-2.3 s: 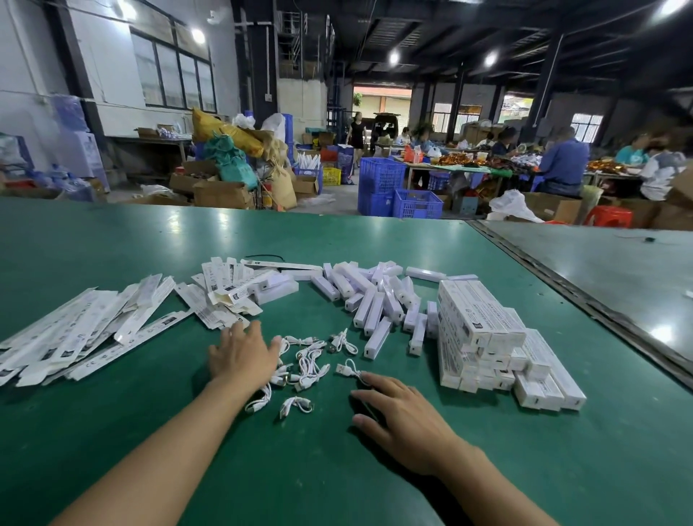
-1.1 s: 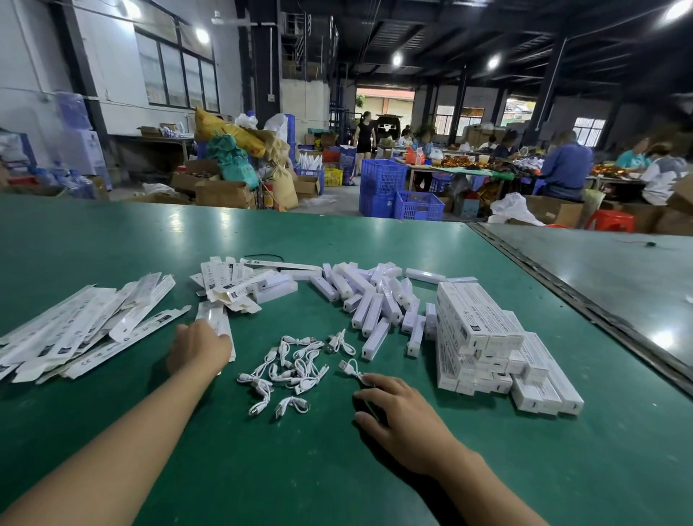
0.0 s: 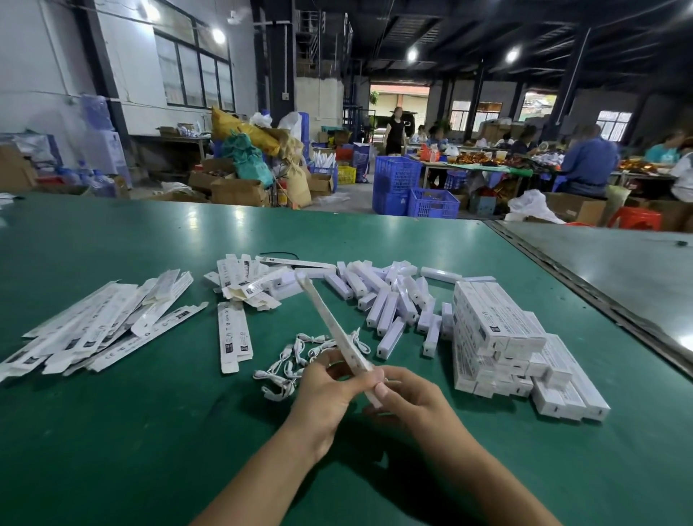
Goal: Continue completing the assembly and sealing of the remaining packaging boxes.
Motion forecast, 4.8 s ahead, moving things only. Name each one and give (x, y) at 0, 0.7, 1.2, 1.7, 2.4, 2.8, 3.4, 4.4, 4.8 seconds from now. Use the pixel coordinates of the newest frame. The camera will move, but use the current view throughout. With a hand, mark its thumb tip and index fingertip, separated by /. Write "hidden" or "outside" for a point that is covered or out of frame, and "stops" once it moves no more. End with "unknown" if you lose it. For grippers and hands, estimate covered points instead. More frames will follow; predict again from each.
white printed packaging box: (338, 336) (335, 351) (318, 361) (331, 361) (364, 339) (350, 342) (354, 341) (355, 350) (343, 342)
left hand: (387, 376)/(367, 364) (331, 336)/(332, 334) (304, 332)/(302, 328) (343, 355)/(330, 343) (400, 389)/(362, 319) (374, 370)/(348, 321) (389, 392)/(367, 332) (381, 398)/(381, 362) (378, 381)/(373, 351)
right hand: (374, 389)/(364, 377) (378, 397)/(375, 392) (363, 407)/(363, 383) (374, 387)/(370, 375) (399, 367)/(384, 355) (389, 392)/(370, 360) (393, 391)/(368, 367) (384, 396)/(387, 381) (374, 400)/(373, 388)

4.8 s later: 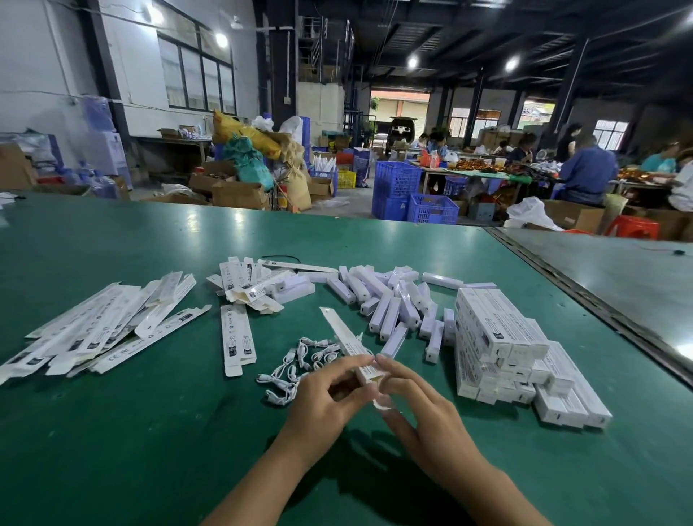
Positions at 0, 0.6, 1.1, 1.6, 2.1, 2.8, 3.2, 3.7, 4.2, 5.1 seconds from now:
white printed packaging box: (350, 347) (354, 342) (359, 345) (369, 348) (377, 348) (343, 361) (315, 358) (314, 354) (282, 339) (273, 338)
white LED light bar: (394, 342) (394, 342) (394, 342) (394, 342) (394, 342) (394, 342) (394, 342) (391, 357) (387, 360) (367, 358)
left hand: (383, 386)/(378, 356) (377, 385)/(385, 355) (376, 385)/(385, 353) (393, 401)/(389, 369) (382, 378)/(390, 369) (360, 365)/(366, 366) (318, 345)/(327, 349) (331, 352)/(320, 347) (311, 348)/(290, 326) (304, 346)/(280, 326)
right hand: (379, 405)/(379, 393) (384, 399)/(388, 384) (392, 395)/(386, 387) (384, 405)/(391, 389) (384, 398)/(387, 367) (376, 411)/(366, 384) (380, 371)/(383, 341) (408, 369)/(410, 369) (414, 361)/(413, 364) (391, 367)/(386, 363)

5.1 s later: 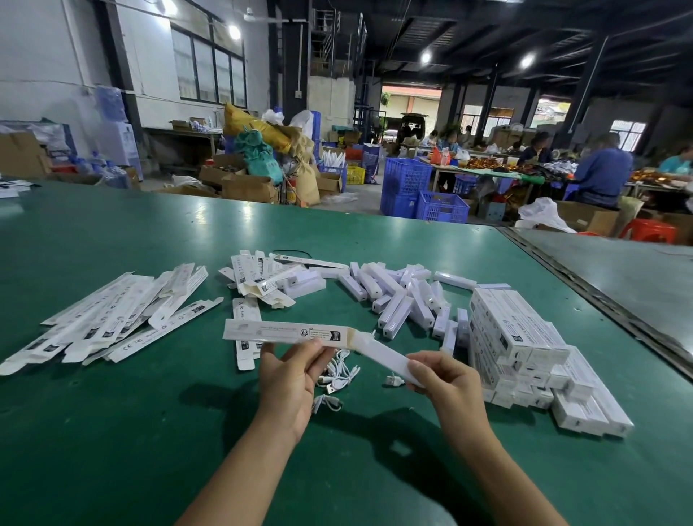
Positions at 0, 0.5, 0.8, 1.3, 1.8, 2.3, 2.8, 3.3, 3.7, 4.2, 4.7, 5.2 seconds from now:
white printed packaging box: (288, 333) (301, 330) (296, 334) (311, 342) (316, 345) (306, 344) (309, 345) (313, 347) (312, 347) (312, 348) (306, 346) (320, 347)
coiled white USB cable: (396, 382) (396, 382) (396, 382) (396, 382) (396, 382) (393, 396) (396, 389) (400, 411) (401, 404) (410, 403) (398, 373) (386, 372)
left hand: (319, 342)/(295, 321) (331, 348)/(313, 329) (336, 342)/(323, 335) (352, 352)/(340, 341) (353, 350)/(344, 344) (343, 348)/(334, 343) (345, 350)/(336, 344) (347, 351)/(339, 346) (347, 352)/(338, 348) (346, 353)/(339, 348) (342, 349)/(334, 346) (360, 358)/(349, 348)
right hand: (407, 367)/(403, 363) (396, 371)/(395, 362) (380, 370)/(392, 357) (374, 374)/(376, 363) (406, 346)/(395, 342) (408, 389)/(396, 389) (396, 400)/(395, 384) (389, 402)/(388, 405) (392, 402)/(393, 409) (403, 421)/(398, 379) (396, 386)/(391, 371) (378, 381)/(394, 366)

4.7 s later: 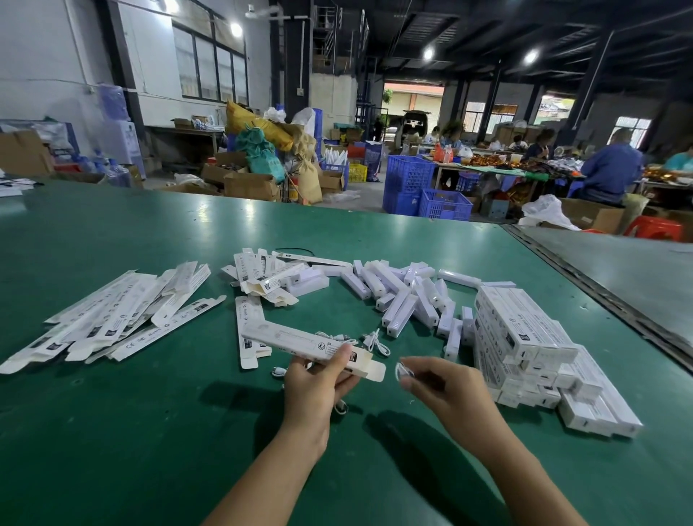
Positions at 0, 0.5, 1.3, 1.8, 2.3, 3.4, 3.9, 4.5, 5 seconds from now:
white printed packaging box: (310, 345) (324, 345) (331, 348) (342, 351) (355, 348) (361, 348) (364, 343) (369, 338) (367, 330)
coiled white USB cable: (404, 373) (390, 372) hidden hidden hidden hidden hidden hidden hidden
left hand: (346, 348)/(338, 344) (365, 357)/(353, 347) (367, 356)/(361, 349) (376, 363)/(373, 359) (385, 368)/(330, 313) (372, 360)/(383, 350) (376, 367)/(387, 347) (392, 375)/(393, 353) (377, 362)/(386, 347)
right hand: (401, 386)/(396, 371) (382, 380)/(398, 365) (385, 386)/(386, 375) (383, 389)/(386, 380) (389, 376)/(400, 388) (378, 383)/(373, 371) (388, 375)/(389, 364) (385, 382)/(390, 360) (374, 377)/(377, 352)

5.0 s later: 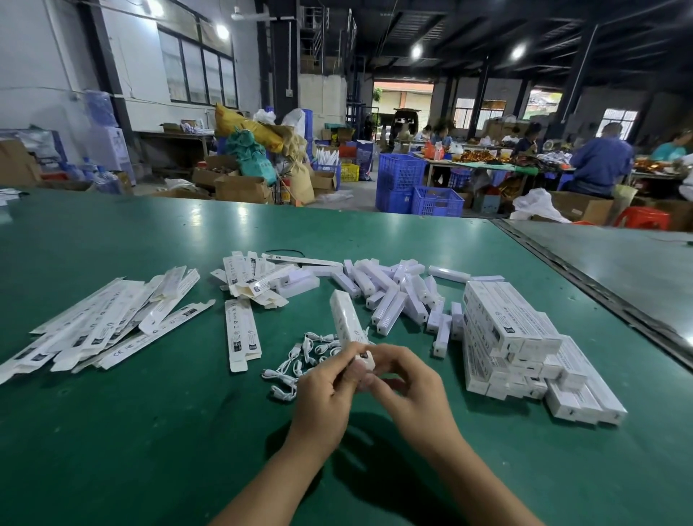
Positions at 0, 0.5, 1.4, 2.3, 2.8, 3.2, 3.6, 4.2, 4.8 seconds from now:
white printed packaging box: (350, 329) (388, 299) (550, 332) stops
white printed packaging box: (241, 333) (241, 333) (245, 332) (251, 315) (363, 331) (404, 351) (402, 369) (395, 372) (372, 331)
left hand: (363, 359)/(373, 345) (363, 360)/(362, 328) (286, 352)/(264, 344) (259, 356)/(256, 349) (324, 351)/(317, 343) (355, 379)/(369, 368) (390, 407)/(391, 400) (385, 393)/(383, 379) (346, 348)/(369, 353)
right hand: (360, 375)/(363, 350) (421, 344)/(424, 326) (570, 348)/(564, 343) (401, 368)/(393, 365) (374, 364)/(371, 349) (394, 362)/(394, 331) (393, 364)/(393, 364) (413, 341)/(403, 335) (358, 401)/(362, 348)

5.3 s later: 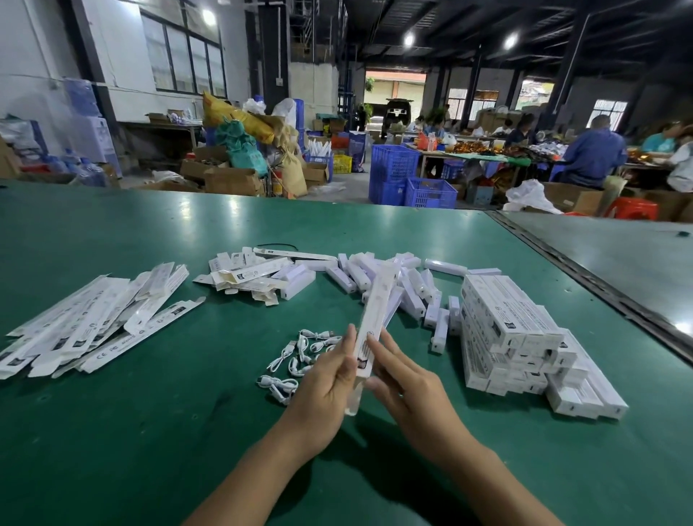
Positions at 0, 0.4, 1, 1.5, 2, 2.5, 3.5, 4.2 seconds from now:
white printed packaging box: (372, 325) (365, 341) (351, 335) (347, 345) (352, 344) (352, 345) (337, 344) (292, 334)
left hand: (356, 356)/(360, 323) (367, 389)/(375, 348) (364, 372)/(363, 349) (353, 362)/(354, 350) (353, 367)/(364, 352) (357, 368)/(367, 353) (344, 357)/(342, 344) (303, 331)/(304, 337)
right hand: (363, 382)/(365, 333) (384, 366)/(377, 335) (369, 375)/(370, 370) (356, 387)/(354, 363) (370, 370)/(371, 357) (373, 369)/(370, 365) (362, 377)/(367, 354) (392, 363)/(401, 348)

